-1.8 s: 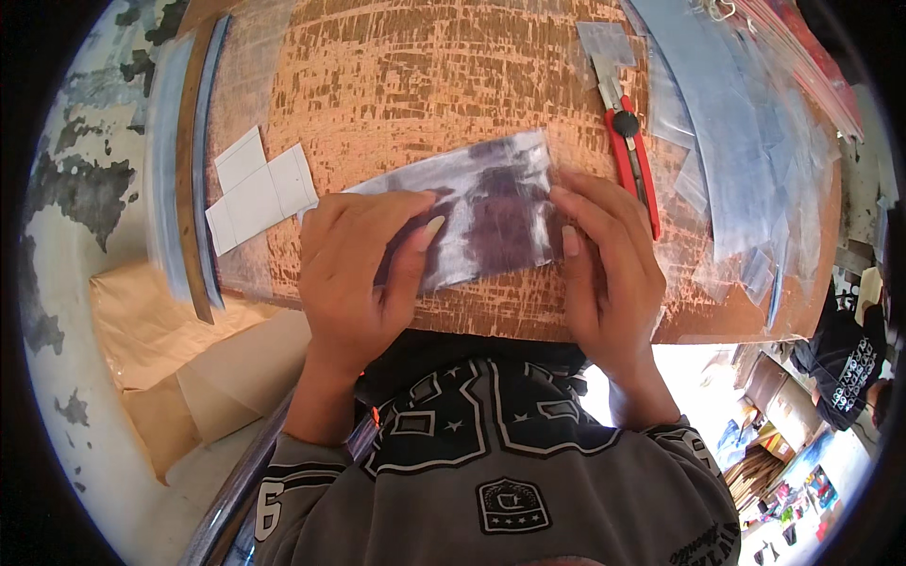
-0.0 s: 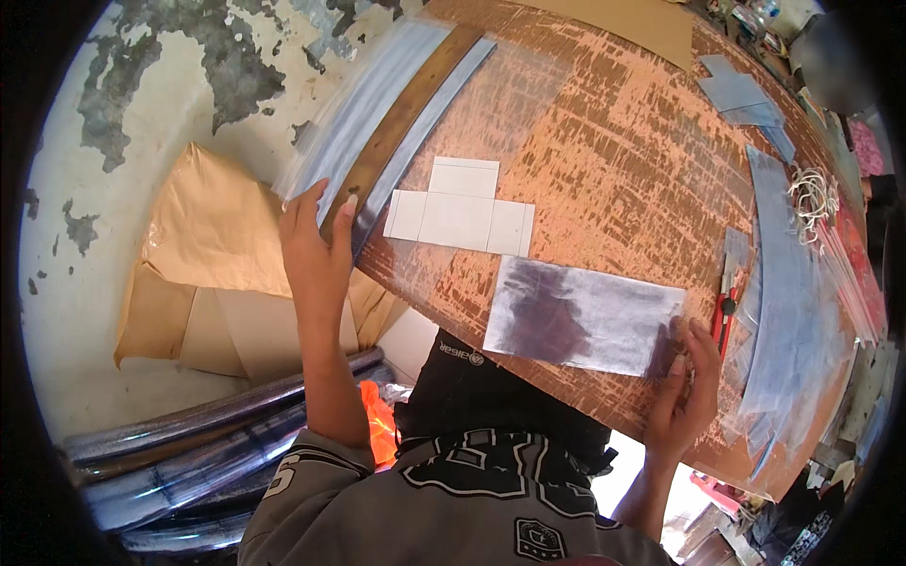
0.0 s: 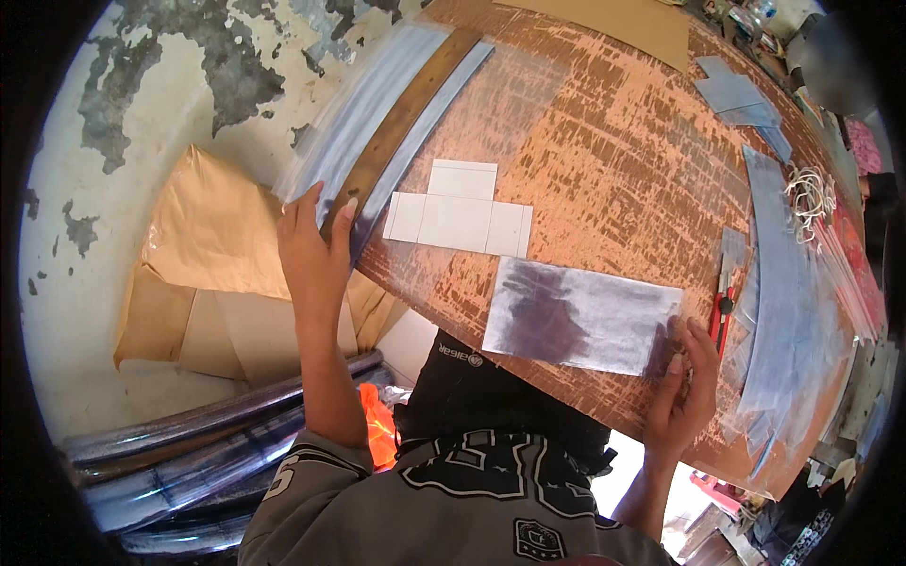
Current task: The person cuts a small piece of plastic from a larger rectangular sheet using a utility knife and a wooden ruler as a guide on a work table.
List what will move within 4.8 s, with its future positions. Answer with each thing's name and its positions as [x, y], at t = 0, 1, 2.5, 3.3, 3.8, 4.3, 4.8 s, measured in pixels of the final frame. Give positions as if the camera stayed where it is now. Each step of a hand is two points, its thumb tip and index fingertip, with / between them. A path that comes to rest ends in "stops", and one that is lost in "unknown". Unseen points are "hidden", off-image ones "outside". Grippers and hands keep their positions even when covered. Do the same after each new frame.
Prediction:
long brown wooden ruler: [395, 127] [389, 129] [480, 298] [570, 233] [536, 219] [504, 208] [470, 192]
left hand: [347, 208]/[325, 189] [351, 203]/[330, 191] [533, 423]/[547, 408] [550, 433]/[571, 422] [526, 428]/[549, 415] [506, 417]/[532, 403] [497, 390]/[516, 376]
right hand: [683, 361]/[685, 331] [674, 361]/[689, 333] [646, 468]/[627, 437] [695, 415]/[690, 417] [700, 412]/[695, 414] [705, 416]/[697, 414] [711, 428]/[700, 421]

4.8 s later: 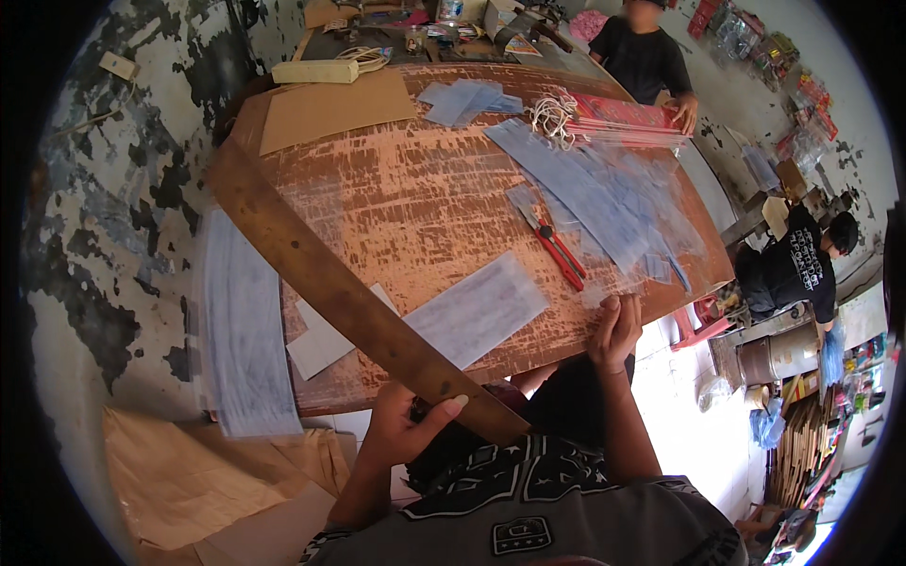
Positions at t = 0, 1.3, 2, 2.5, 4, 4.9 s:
long brown wooden ruler: [337, 300] [346, 355] [346, 335] [364, 317] [391, 321] [400, 285]
left hand: [459, 404]/[460, 387] [458, 426]/[451, 407] [444, 414]/[440, 389] [455, 406]/[453, 382] [488, 393]/[484, 375] [518, 393]/[519, 372]
right hand: [616, 299]/[608, 304] [606, 294]/[605, 299] [611, 296]/[609, 302] [603, 302]/[603, 306] [594, 313]/[596, 314] [553, 395]/[539, 371]

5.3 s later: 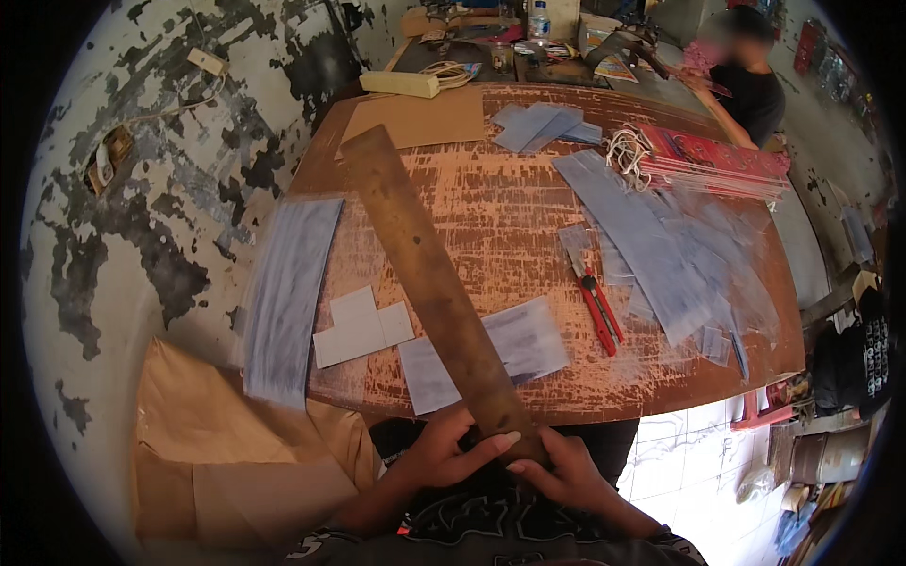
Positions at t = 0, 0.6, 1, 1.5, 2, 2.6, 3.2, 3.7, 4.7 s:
long brown wooden ruler: [435, 293] [460, 316] [481, 332] [492, 341] [499, 337] [494, 342] [499, 339] [502, 340] [503, 345]
left hand: [507, 440]/[515, 416] [508, 424]/[507, 405] [476, 405]/[466, 405] [465, 386]/[462, 379] stops
right hand: [510, 469]/[518, 443] [511, 462]/[525, 441] [515, 461]/[528, 440] [516, 463]/[529, 448] [521, 457]/[535, 452] [539, 449]/[544, 465] [541, 447]/[541, 452] [538, 443]/[540, 457] [537, 440]/[538, 453]

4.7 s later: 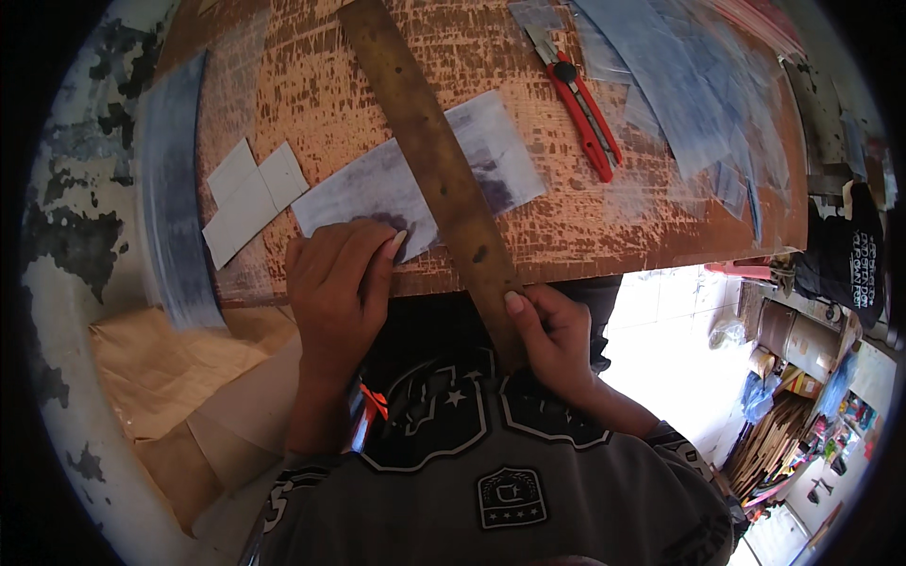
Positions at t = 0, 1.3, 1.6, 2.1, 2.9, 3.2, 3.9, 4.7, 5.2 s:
left hand: [389, 245]/[386, 233] [347, 304]/[324, 263] [362, 317]/[338, 272] [329, 309]/[320, 271] [407, 270]/[411, 246] [405, 536]/[504, 455] outside outside outside/[550, 548]
right hand: [509, 298]/[512, 313] [598, 257]/[606, 256] [568, 207]/[566, 175] [543, 214]/[550, 170] [540, 210]/[544, 172] stops

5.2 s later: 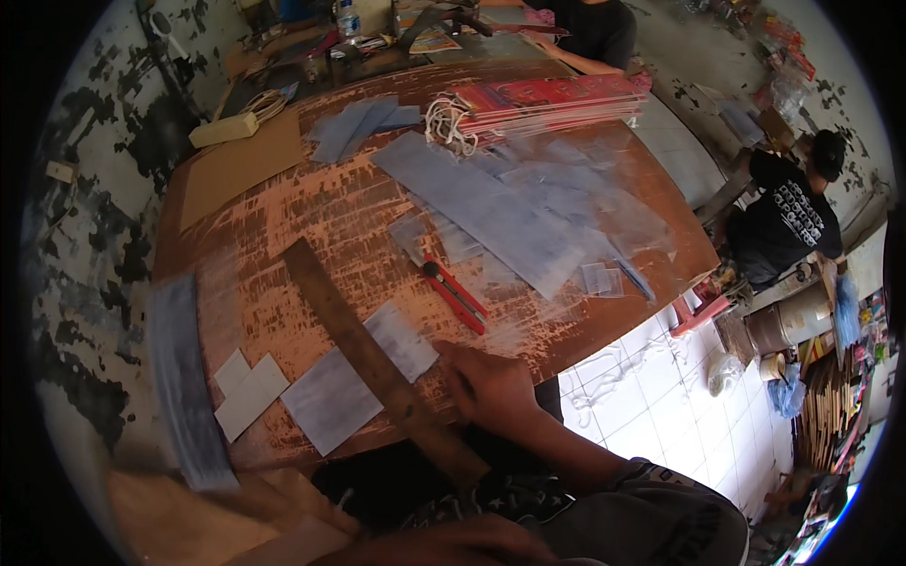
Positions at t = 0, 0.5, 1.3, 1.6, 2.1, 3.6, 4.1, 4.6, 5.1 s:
left hand: outside outside/[494, 559] [380, 490]/[379, 469] [365, 468]/[357, 448] [324, 448]/[316, 431] [310, 438]/[304, 425] [304, 430]/[297, 417] [313, 434]/[303, 419] [338, 437]/[324, 419]
right hand: [449, 371]/[441, 344] [453, 369]/[444, 345] [525, 399]/[517, 394] [569, 396]/[564, 396] [540, 327]/[544, 315] [516, 327]/[502, 331] [532, 320]/[514, 326] [559, 363]/[534, 370] [588, 463]/[586, 458]

